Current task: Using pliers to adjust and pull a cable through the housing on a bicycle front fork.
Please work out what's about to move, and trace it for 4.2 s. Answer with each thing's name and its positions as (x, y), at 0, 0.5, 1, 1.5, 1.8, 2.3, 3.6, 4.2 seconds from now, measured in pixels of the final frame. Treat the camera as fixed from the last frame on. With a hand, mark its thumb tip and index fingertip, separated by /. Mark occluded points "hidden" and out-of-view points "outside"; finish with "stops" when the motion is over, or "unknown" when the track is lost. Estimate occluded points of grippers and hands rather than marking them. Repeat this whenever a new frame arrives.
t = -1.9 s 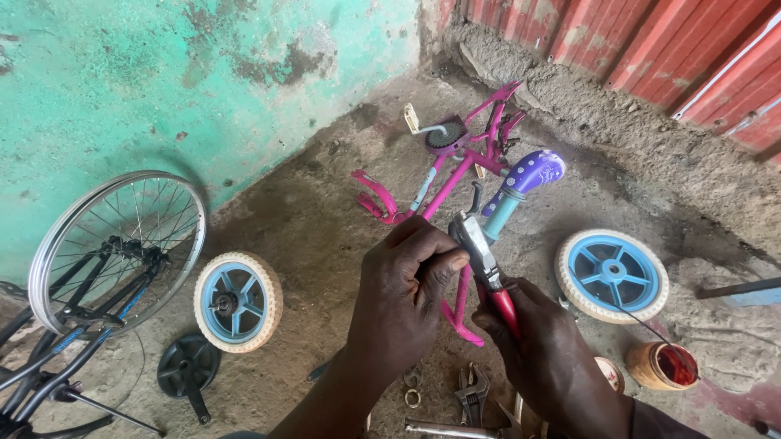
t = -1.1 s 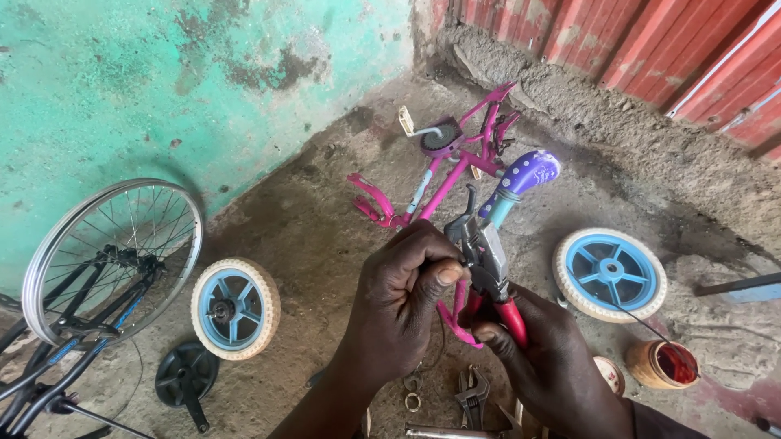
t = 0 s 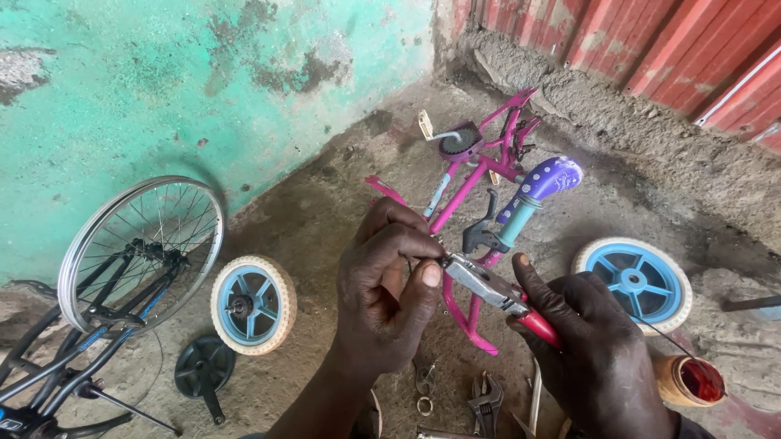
red-handled pliers: (502, 296) (497, 297) (501, 298) (506, 297) (512, 306) (497, 318) (431, 388) (431, 388)
black cable housing: (415, 262) (408, 263) (410, 258) (409, 260) (413, 267) hidden (317, 248) hidden
left hand: (441, 265)/(442, 267) (441, 262)/(438, 268) (433, 273)/(430, 277) (435, 276)/(431, 281) (443, 283)/(435, 289) (441, 265)/(456, 252) (81, 223)/(117, 214) (478, 293)/(467, 287)
right hand: (518, 328)/(517, 268) (517, 339)/(502, 278) (524, 344)/(506, 283) (528, 344)/(506, 285) (534, 341)/(515, 305) (503, 373)/(492, 377) (503, 284)/(493, 307) (464, 290)/(476, 286)

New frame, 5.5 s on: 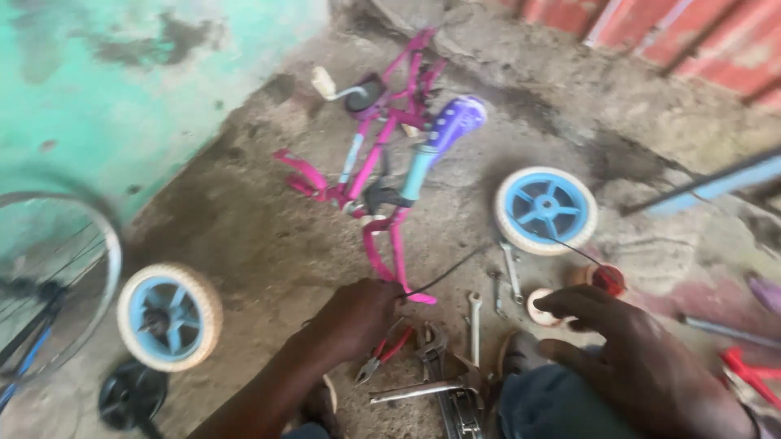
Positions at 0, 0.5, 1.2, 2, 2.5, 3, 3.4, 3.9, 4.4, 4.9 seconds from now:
black cable housing: (445, 272) (478, 283) (342, 371) (261, 325) (217, 300) (222, 310) (229, 324) (247, 359) (253, 366) (262, 360)
thin steel inner cable: hidden (398, 245) (435, 251) (468, 257) (438, 258) (393, 259) (338, 260) (336, 321) stops
left hand: (393, 308)/(400, 310) (433, 312)/(416, 331) (411, 260)/(425, 287) (389, 286)/(385, 292) (317, 247)/(302, 266) (296, 276)/(318, 222) (173, 365)/(270, 333) (209, 371)/(282, 354) (202, 382)/(285, 358) (214, 374)/(290, 353)
right hand: (554, 357)/(541, 311) (533, 257)/(532, 258) (452, 258)/(451, 271) (553, 285)/(548, 299) unknown

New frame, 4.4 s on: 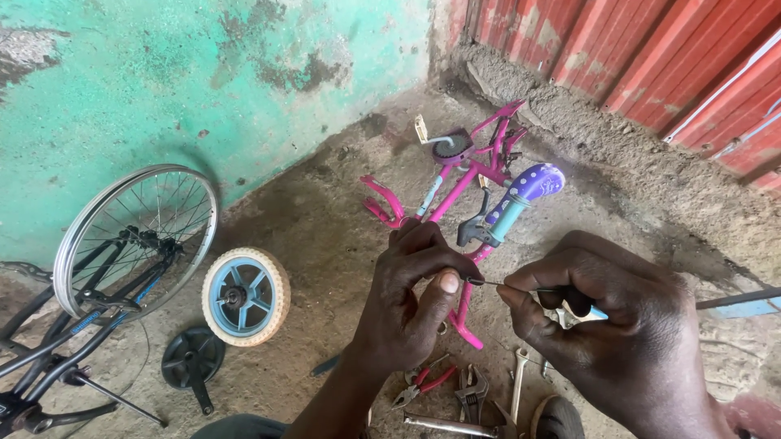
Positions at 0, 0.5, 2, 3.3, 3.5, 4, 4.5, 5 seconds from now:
black cable housing: (471, 280) (472, 280) (353, 297) (322, 251) (462, 261) (470, 274) stops
thin steel inner cable: (492, 283) (493, 282) (495, 274) (494, 264) (497, 262) (496, 281) stops
left hand: (457, 275)/(477, 288) (459, 274)/(476, 288) (473, 285)/(485, 270) (470, 270)/(480, 258) (455, 260)/(466, 258) (469, 274)/(482, 271) (470, 273)/(480, 269) (473, 275)/(482, 262)
right hand: (513, 308)/(522, 301) (509, 307)/(521, 302) (513, 283)/(524, 289) (513, 269)/(523, 282) (525, 272)/(537, 291) (526, 304)/(533, 304) (521, 309)/(533, 308) (518, 312)/(527, 305)

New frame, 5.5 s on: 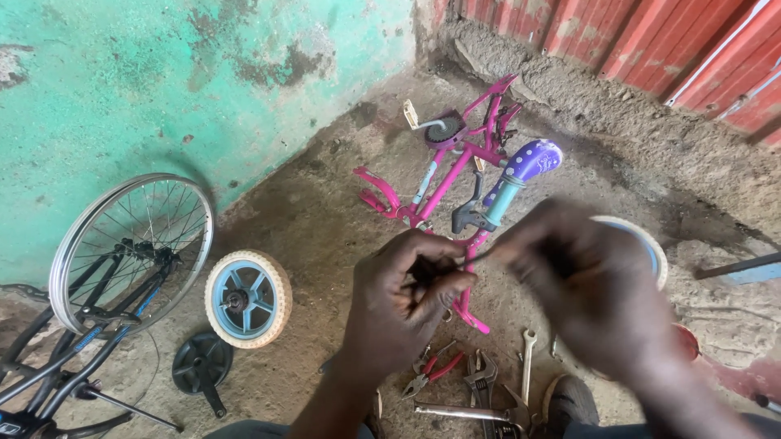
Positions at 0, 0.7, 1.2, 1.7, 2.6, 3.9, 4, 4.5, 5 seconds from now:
black cable housing: (473, 259) (357, 172) (439, 272) (458, 257) (450, 282) (457, 270) (460, 276) (379, 206) hidden
thin steel inner cable: hidden hidden hidden hidden (471, 288) (459, 231) (469, 286) (383, 185) (353, 168)
left hand: (467, 270)/(456, 266) (350, 221)/(357, 207) (424, 244)/(425, 261) (445, 258)/(480, 260) (440, 275)/(467, 296) (455, 248)/(468, 248) (458, 248)/(476, 253) (388, 209)/(410, 212) (352, 191)/(373, 192)
right hand: (516, 250)/(521, 260) (603, 206)/(600, 165) (461, 267)/(436, 263) (592, 223)/(544, 238) (489, 307)/(490, 290) (467, 245)/(461, 245) (469, 244)/(465, 242) (461, 289)/(467, 297) (441, 410)/(442, 378)

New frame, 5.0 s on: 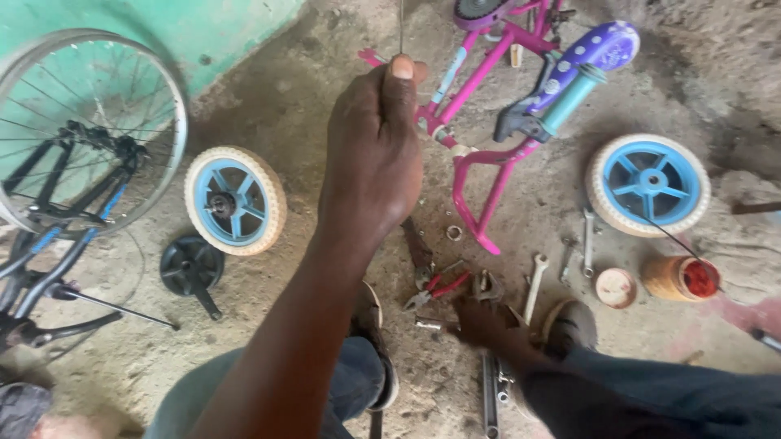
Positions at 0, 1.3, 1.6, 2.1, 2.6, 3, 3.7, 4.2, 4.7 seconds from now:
black cable housing: hidden (373, 42) (389, 44) (407, 60) (418, 57) (427, 173) (443, 186) (432, 60) (473, 134)
thin steel inner cable: (402, 30) (365, 10) (385, 16) (405, 27) (419, 32) hidden hidden hidden hidden
rusty flat wrench: (417, 249) (414, 276) (409, 333) (420, 373) stops
left hand: (402, 71)/(422, 77) (383, 50)/(425, 60) (402, 52)/(439, 65) (423, 67)/(451, 90) (430, 61)/(457, 81) (422, 63)/(455, 89) (435, 78)/(457, 99) (441, 71)/(461, 87) (428, 65)/(444, 71)
right hand: (448, 328)/(451, 298) (426, 303)/(429, 289) (440, 342)/(404, 323) (425, 287)/(432, 270) (424, 327)/(422, 306) (419, 357)/(418, 332) (406, 326)/(400, 296) (421, 347)/(416, 326) (413, 332)/(411, 327)

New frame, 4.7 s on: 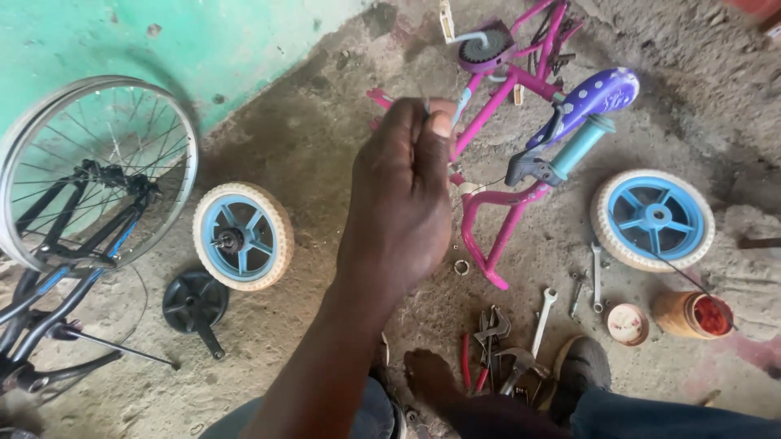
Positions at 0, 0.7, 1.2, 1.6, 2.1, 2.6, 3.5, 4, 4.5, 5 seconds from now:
black cable housing: (492, 198) (590, 362) (655, 433) (656, 389) (698, 422) (701, 413) (688, 394) (679, 376) (679, 369) (682, 387)
small metal barrel adjuster: hidden hidden (775, 379) (768, 381) outside outside outside outside (763, 368) (759, 375)
left hand: (443, 127)/(457, 129) (588, 291)/(642, 256) (673, 425)/(655, 392) (683, 412)/(643, 394) outside/(686, 418) (723, 428)/(683, 411) (700, 396)/(690, 387) (689, 375)/(689, 375) (679, 368)/(682, 368) (699, 387)/(689, 384)
right hand: (414, 373)/(413, 367) (722, 256)/(691, 225) (710, 402)/(703, 373) (728, 411)/(695, 379) outside/(742, 408) (750, 420)/(750, 402) (758, 404)/(751, 385) (740, 399)/(742, 384) (717, 384)/(716, 368) (710, 396)/(711, 386)

